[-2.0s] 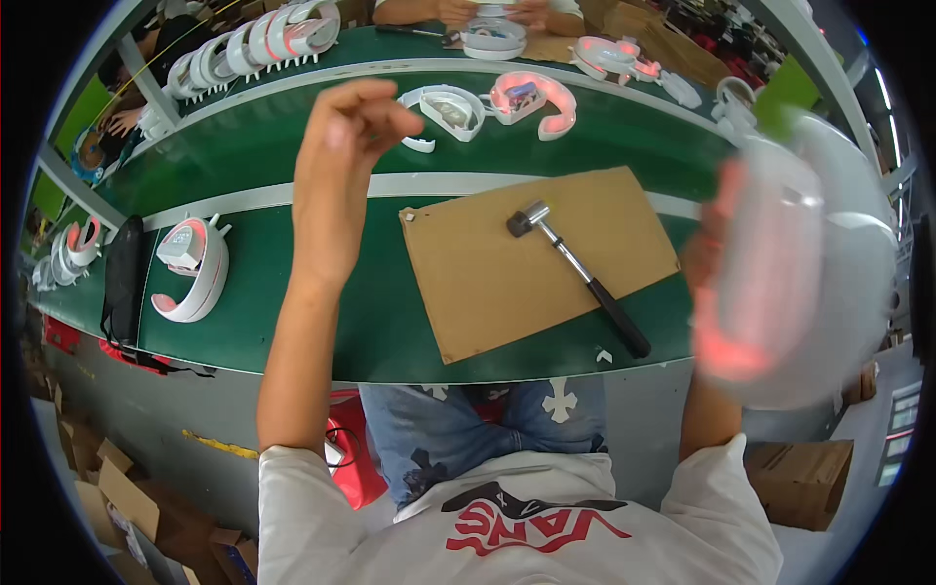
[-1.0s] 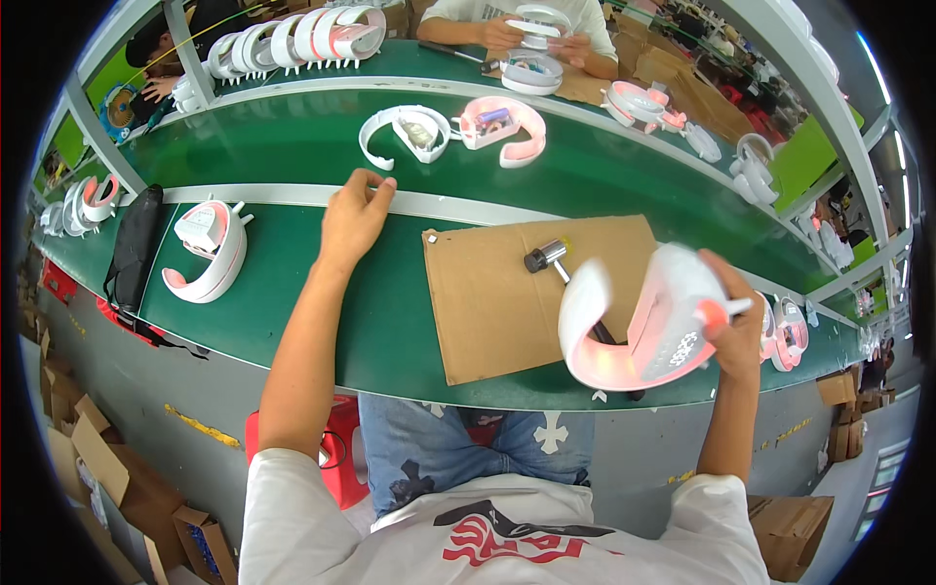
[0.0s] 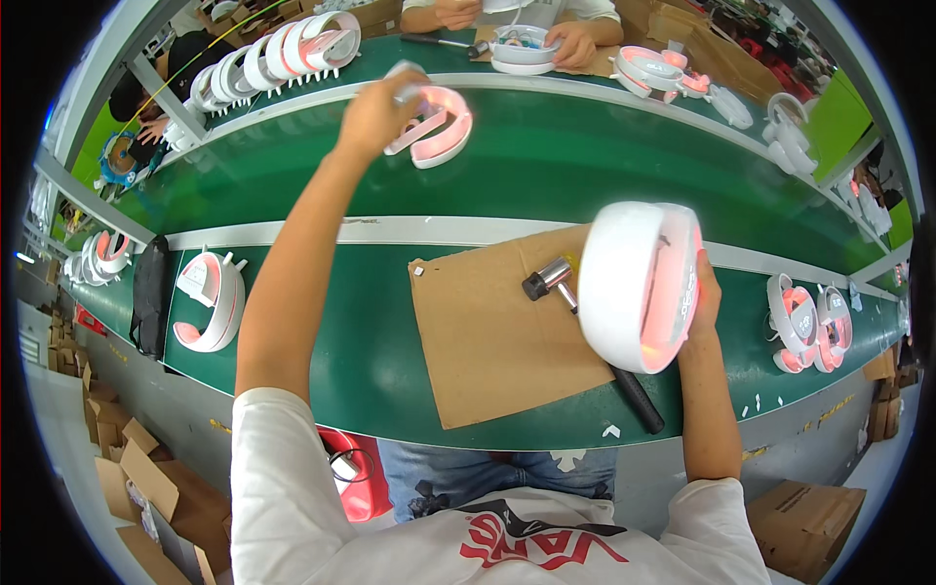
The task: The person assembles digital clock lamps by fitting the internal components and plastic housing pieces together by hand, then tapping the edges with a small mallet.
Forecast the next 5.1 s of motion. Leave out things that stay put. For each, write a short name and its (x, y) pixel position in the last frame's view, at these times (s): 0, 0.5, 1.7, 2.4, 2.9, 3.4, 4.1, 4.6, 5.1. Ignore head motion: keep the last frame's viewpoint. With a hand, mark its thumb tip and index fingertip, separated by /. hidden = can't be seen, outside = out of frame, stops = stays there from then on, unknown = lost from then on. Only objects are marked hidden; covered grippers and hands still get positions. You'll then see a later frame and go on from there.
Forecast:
assembled white clock lamp: (641, 285) (669, 265) (719, 300) (576, 248) (575, 262) (589, 266) (845, 353) (831, 544) (800, 559)
white lamp housing half with clock display: (405, 105) (343, 140) (283, 286) stops
pink-lit lamp housing half with battery: (439, 126) (388, 145) (333, 253) stops
left hand: (422, 103)/(427, 87) (389, 189)/(414, 139) (447, 353)/(423, 238) (544, 313)/(490, 171) (539, 316)/(501, 211) (552, 322)/(509, 221) (545, 314)/(537, 257) (540, 325)/(549, 266) (538, 315)/(546, 264)
right hand: (704, 245)/(666, 227) (719, 239)/(676, 217) (815, 283)/(787, 224) (597, 319)/(619, 223) (615, 325)/(625, 229) (615, 315)/(634, 244) (850, 263)/(842, 234) unknown

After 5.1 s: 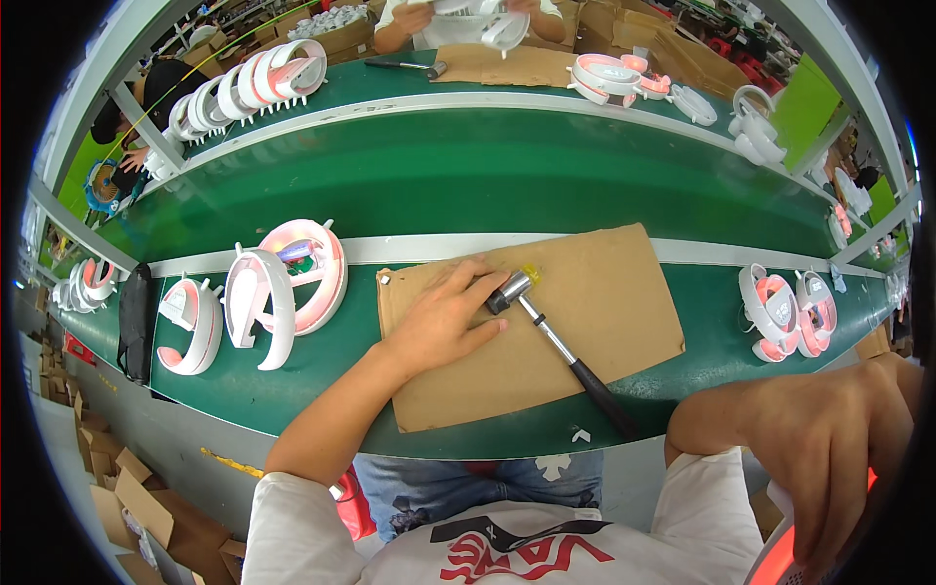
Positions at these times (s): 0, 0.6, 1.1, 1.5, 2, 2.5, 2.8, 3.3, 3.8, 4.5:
assembled white clock lamp: (782, 556) (766, 571) (758, 574) (759, 575) (674, 172) (731, 181) (512, 144) (478, 141) (273, 232) (273, 232)
white lamp housing half with clock display: (257, 303) (257, 303) (257, 303) (257, 303) (257, 303) (257, 303) (257, 303) (257, 303) (257, 303) (284, 306)
pink-lit lamp housing half with battery: (304, 271) (304, 271) (304, 271) (304, 271) (304, 271) (304, 271) (304, 271) (304, 271) (304, 271) (359, 315)

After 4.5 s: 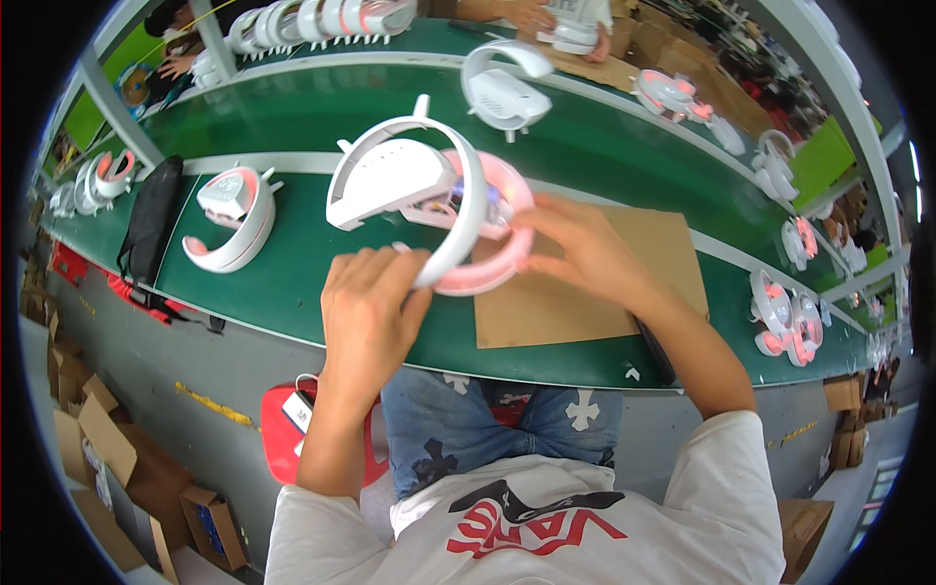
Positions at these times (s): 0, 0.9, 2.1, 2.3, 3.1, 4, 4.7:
white lamp housing half with clock display: (405, 190) (399, 207) (573, 228) (585, 203) (585, 276) (585, 285) (555, 282)
pink-lit lamp housing half with battery: (475, 219) (550, 275) (551, 288) (543, 294) (543, 295) (552, 294) (551, 298)
left hand: (429, 285)/(425, 261) (432, 320)/(415, 302) (450, 251)/(444, 216) (498, 264)/(498, 245) (520, 274)/(527, 258) (522, 275)/(525, 264) (512, 231)/(496, 244)
right hand: (530, 267)/(519, 222) (588, 342)/(598, 296) (641, 233)/(616, 231) (641, 224)/(619, 219) (639, 289)/(620, 274) (650, 292)/(633, 274) (622, 275)/(614, 276)

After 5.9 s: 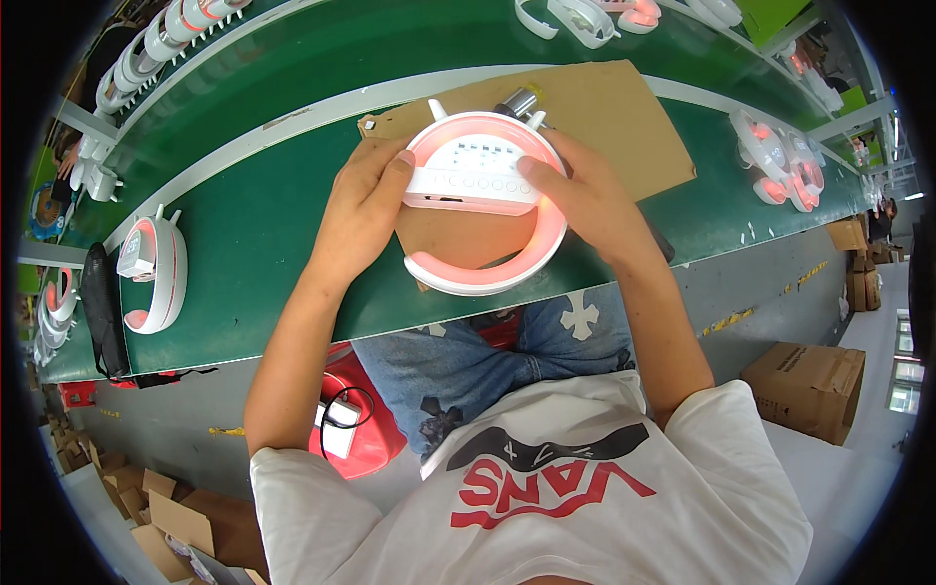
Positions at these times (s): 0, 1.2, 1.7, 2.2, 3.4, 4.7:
white lamp housing half with clock display: (480, 190) (522, 159) (550, 95) (524, 111) (486, 154) (451, 173)
pink-lit lamp housing half with battery: (483, 208) (523, 132) (543, 104) (523, 106) (473, 170) (454, 184)
left hand: (409, 152)/(419, 137) (556, 170)/(482, 88) (460, 47)/(435, 36) (428, 64)/(418, 2) (359, 74)/(408, 84) (402, 137)/(398, 102)
right hand: (530, 163)/(526, 149) (529, 233)/(577, 117) (604, 132)/(624, 81) (568, 173)/(580, 91) (523, 201)/(544, 133) (489, 226)/(472, 212)

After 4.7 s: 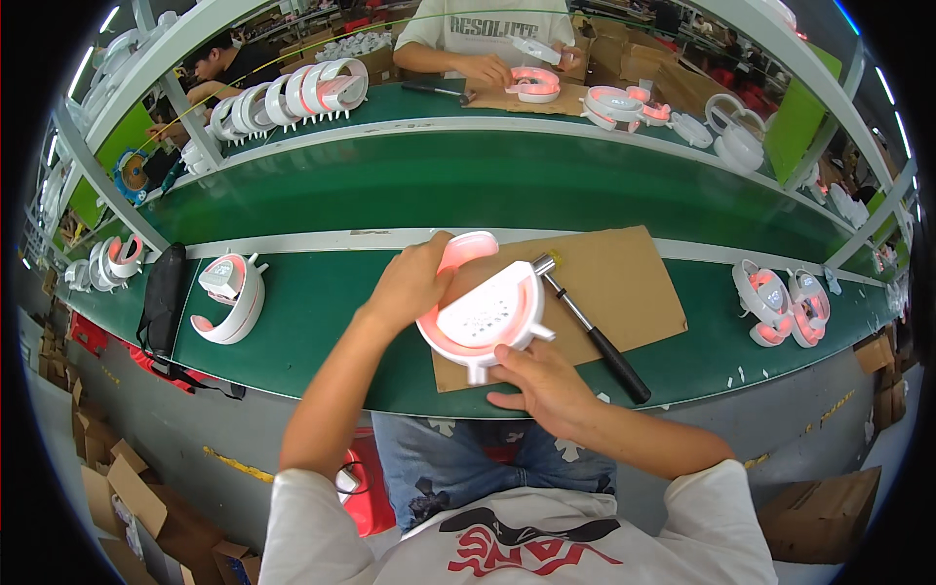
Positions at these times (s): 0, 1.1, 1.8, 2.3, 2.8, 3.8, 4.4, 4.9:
white lamp housing half with clock display: (483, 307) (435, 305) (433, 301) (433, 302) (439, 298) (507, 308) (525, 293) (508, 277)
pink-lit lamp housing half with battery: (483, 316) (437, 308) (436, 305) (437, 306) (444, 302) (505, 317) (524, 297) (510, 282)
small mallet with black handle: (588, 325) (586, 314) (527, 369) (526, 372) (512, 393) (637, 286) (640, 287) (625, 322)
left hand: (454, 272)/(456, 243) (470, 363)/(470, 316) (469, 358)/(459, 335) (473, 354)/(460, 342) (469, 352)/(460, 340) (464, 324)/(477, 281) (513, 341)/(521, 287) (498, 326)/(523, 285)
right hand: (499, 350)/(492, 339) (625, 363)/(619, 342) (602, 434)/(586, 396) (597, 454)/(585, 409) (589, 460)/(578, 416) (661, 335)/(663, 307) (657, 336)/(660, 309) (668, 383)/(659, 349)

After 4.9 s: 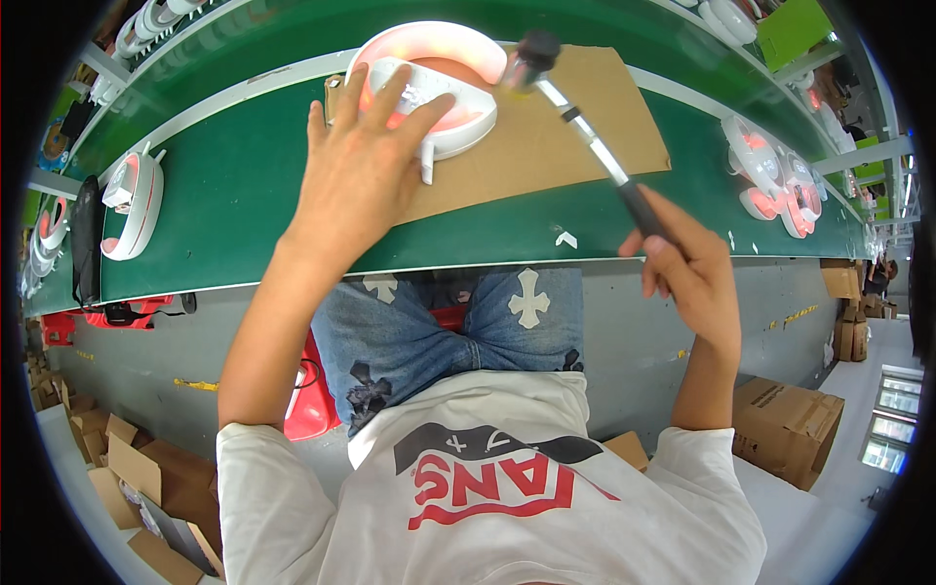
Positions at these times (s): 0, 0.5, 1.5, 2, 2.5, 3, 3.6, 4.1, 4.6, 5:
white lamp housing half with clock display: (427, 91) (425, 92) (416, 104) (405, 129) (403, 127) (408, 121) (408, 123) (415, 88) (483, 103) (488, 112)
pink-lit lamp housing half with battery: (430, 97) (429, 99) (420, 110) (408, 138) (406, 136) (409, 129) (410, 133) (426, 113) (527, 118) (526, 126)
small mallet with black handle: (592, 143) (572, 159) (534, 188) (572, 172) (543, 184) (536, 193) (554, 184) (561, 134) (515, 250) (504, 250)
left hand: (417, 156)/(447, 98) (453, 151)/(456, 103) (413, 173)/(434, 106) (396, 191)/(408, 115) (396, 190)/(415, 116) (430, 182)/(431, 114) (420, 185)/(436, 126) (423, 143)/(412, 56) (481, 171)/(462, 93) (478, 197)/(454, 106)
right hand: (653, 235)/(639, 188) (645, 265)/(640, 203) (624, 295)/(617, 231) (641, 278)/(634, 220) (616, 315)/(611, 245) (611, 301)/(603, 239) (636, 293)/(620, 228) (532, 251)/(573, 164) (502, 155)/(510, 133) (494, 164)/(498, 128)

